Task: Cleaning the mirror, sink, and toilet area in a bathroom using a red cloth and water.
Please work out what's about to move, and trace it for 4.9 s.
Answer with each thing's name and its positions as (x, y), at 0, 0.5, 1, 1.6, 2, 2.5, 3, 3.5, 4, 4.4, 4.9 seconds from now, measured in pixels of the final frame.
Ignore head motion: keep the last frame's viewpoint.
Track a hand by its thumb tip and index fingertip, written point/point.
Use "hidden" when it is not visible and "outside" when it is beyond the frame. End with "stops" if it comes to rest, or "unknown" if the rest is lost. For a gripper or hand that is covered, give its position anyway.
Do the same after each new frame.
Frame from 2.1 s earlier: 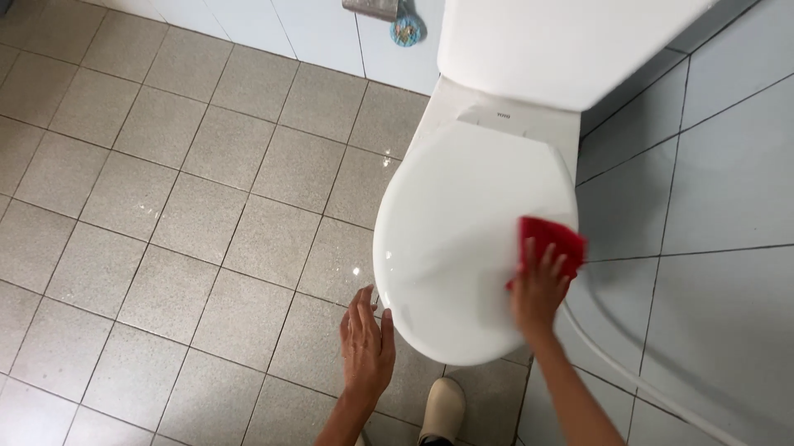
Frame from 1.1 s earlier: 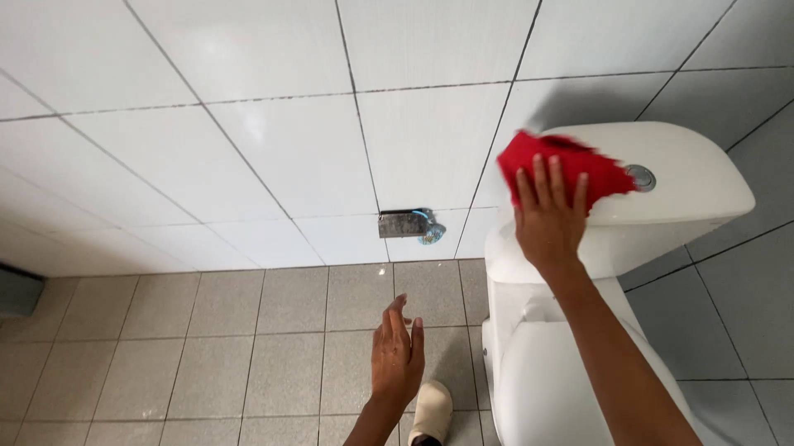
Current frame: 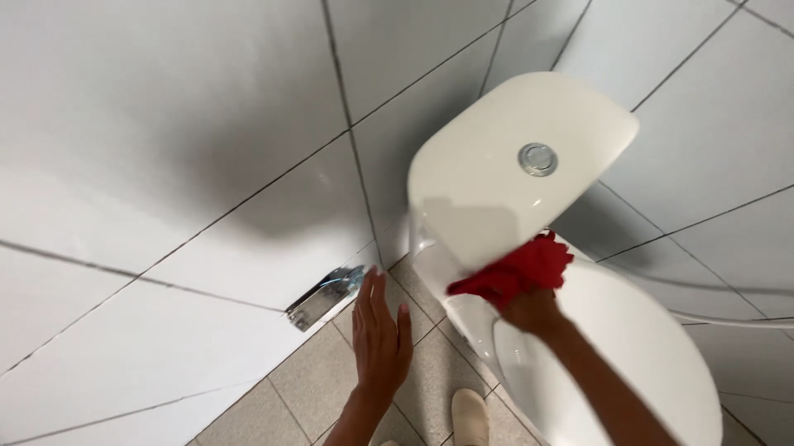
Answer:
red cloth: (519, 271) (467, 298) (618, 141) (559, 263) (467, 333) (730, 394) (522, 329) outside outside outside outside
white toilet lid: (614, 365) (614, 365) (614, 365) (614, 365) (614, 365) (614, 365) (614, 365) (614, 365) (614, 365) (712, 329) (633, 209)
left hand: (400, 305)/(381, 274) (497, 238)/(490, 221) (573, 191)/(553, 152) (617, 360)/(624, 330) (485, 391)/(494, 363) (507, 398)/(504, 371) (543, 400)/(541, 371) outside/(670, 419) outside outside (657, 248)/(682, 165)
right hand: (469, 283)/(478, 254) (495, 286)/(463, 270) (655, 154)/(615, 141) (554, 290)/(554, 275) (496, 344)/(484, 335) (703, 379)/(710, 383) (551, 379)/(542, 350) outside outside outside outside

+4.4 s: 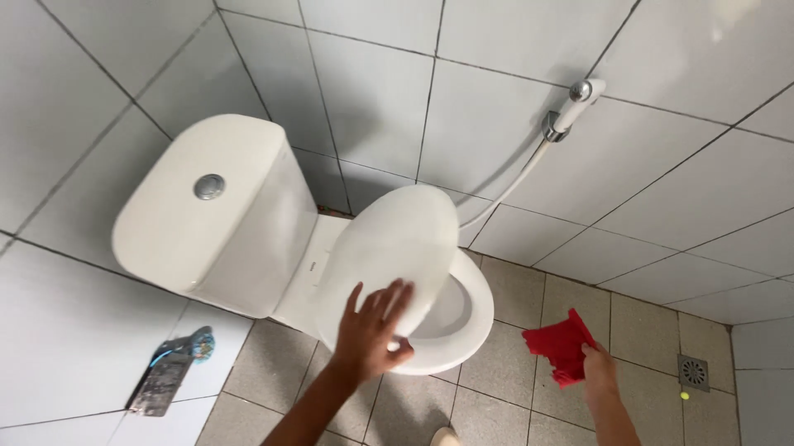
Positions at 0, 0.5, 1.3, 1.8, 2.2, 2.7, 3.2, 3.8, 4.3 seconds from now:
red cloth: (562, 347) (466, 339) (248, 406) outside hidden hidden hidden hidden hidden
white toilet lid: (387, 266) (242, 240) stops
left hand: (409, 350)/(408, 286) (239, 254)/(202, 198) outside unknown
right hand: (588, 346)/(589, 347) (483, 331)/(478, 327) outside outside unknown

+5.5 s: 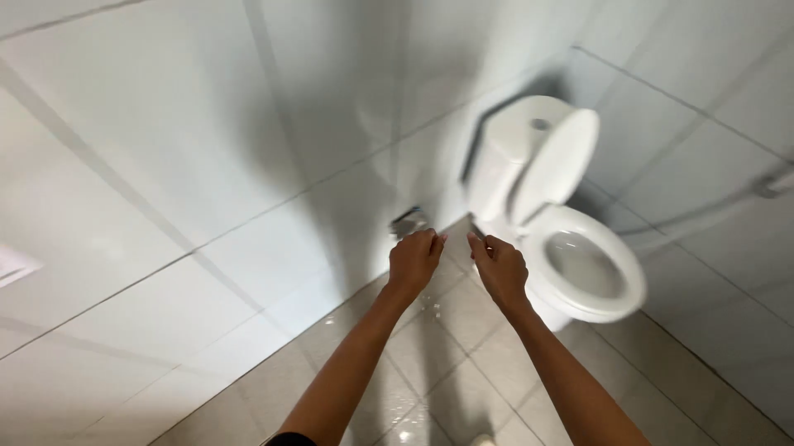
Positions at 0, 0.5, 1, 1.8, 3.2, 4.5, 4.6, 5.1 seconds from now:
white bidet sprayer: (779, 181) (779, 181) (779, 181) (763, 153) (690, 224) (675, 260) (676, 258) (675, 237)
left hand: (442, 234)/(431, 254) (629, 221)/(617, 229) (693, 162)/(688, 168) outside/(763, 139) (689, 255)/(681, 258) (681, 268)/(681, 269) (681, 268)/(680, 269) (679, 264)/(675, 266)
right hand: (470, 234)/(474, 259) (706, 245)/(700, 255) (751, 179)/(767, 191) (735, 171)/(728, 168) (703, 211)/(703, 240) (692, 266)/(674, 263) (691, 263)/(672, 261) (686, 244)/(663, 242)

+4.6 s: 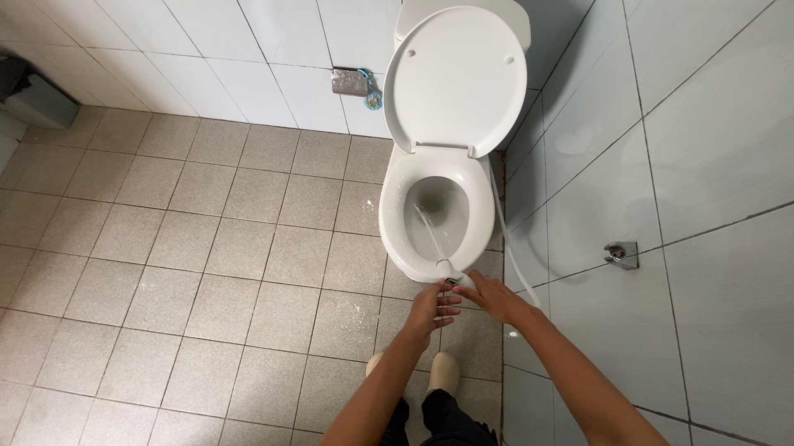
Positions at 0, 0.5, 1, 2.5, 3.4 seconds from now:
white bidet sprayer: (454, 275) (471, 257) (469, 273) (477, 232) (499, 243)
right hand: (453, 285)/(466, 285) (466, 266)/(479, 265) (473, 277)/(488, 289) (483, 234)/(483, 249) (508, 244)/(507, 262)

